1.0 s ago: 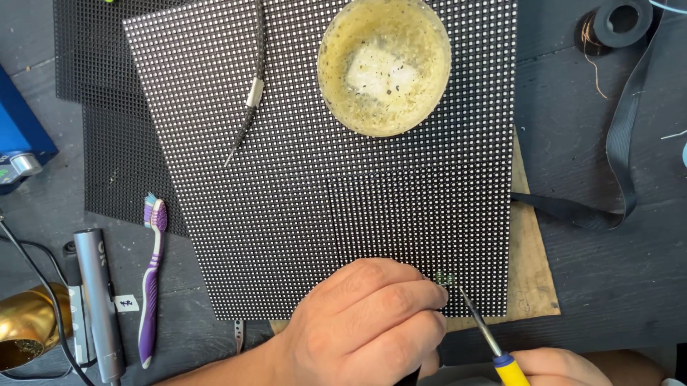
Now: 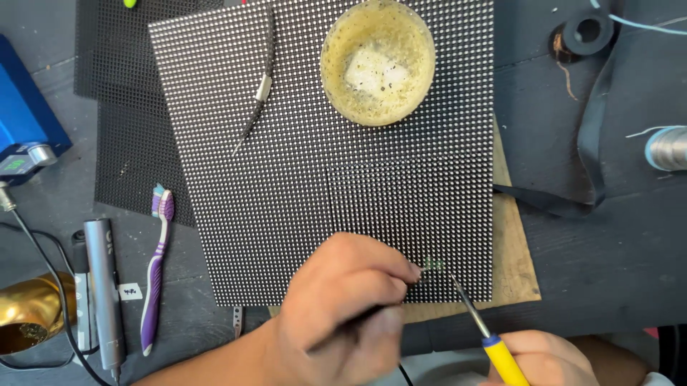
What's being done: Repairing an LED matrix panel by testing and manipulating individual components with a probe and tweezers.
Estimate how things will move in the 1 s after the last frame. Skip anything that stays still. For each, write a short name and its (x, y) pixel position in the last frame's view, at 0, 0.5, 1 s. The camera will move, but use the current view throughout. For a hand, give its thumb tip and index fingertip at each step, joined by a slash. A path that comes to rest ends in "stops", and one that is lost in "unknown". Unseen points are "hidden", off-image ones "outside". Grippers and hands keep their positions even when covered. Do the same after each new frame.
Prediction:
yellow-handled soldering iron: (493, 344) outside outside
black curved-tip tweezers: (352, 323) outside outside
left hand: (392, 311)/(399, 295) outside outside
right hand: (485, 370)/(483, 382) outside outside

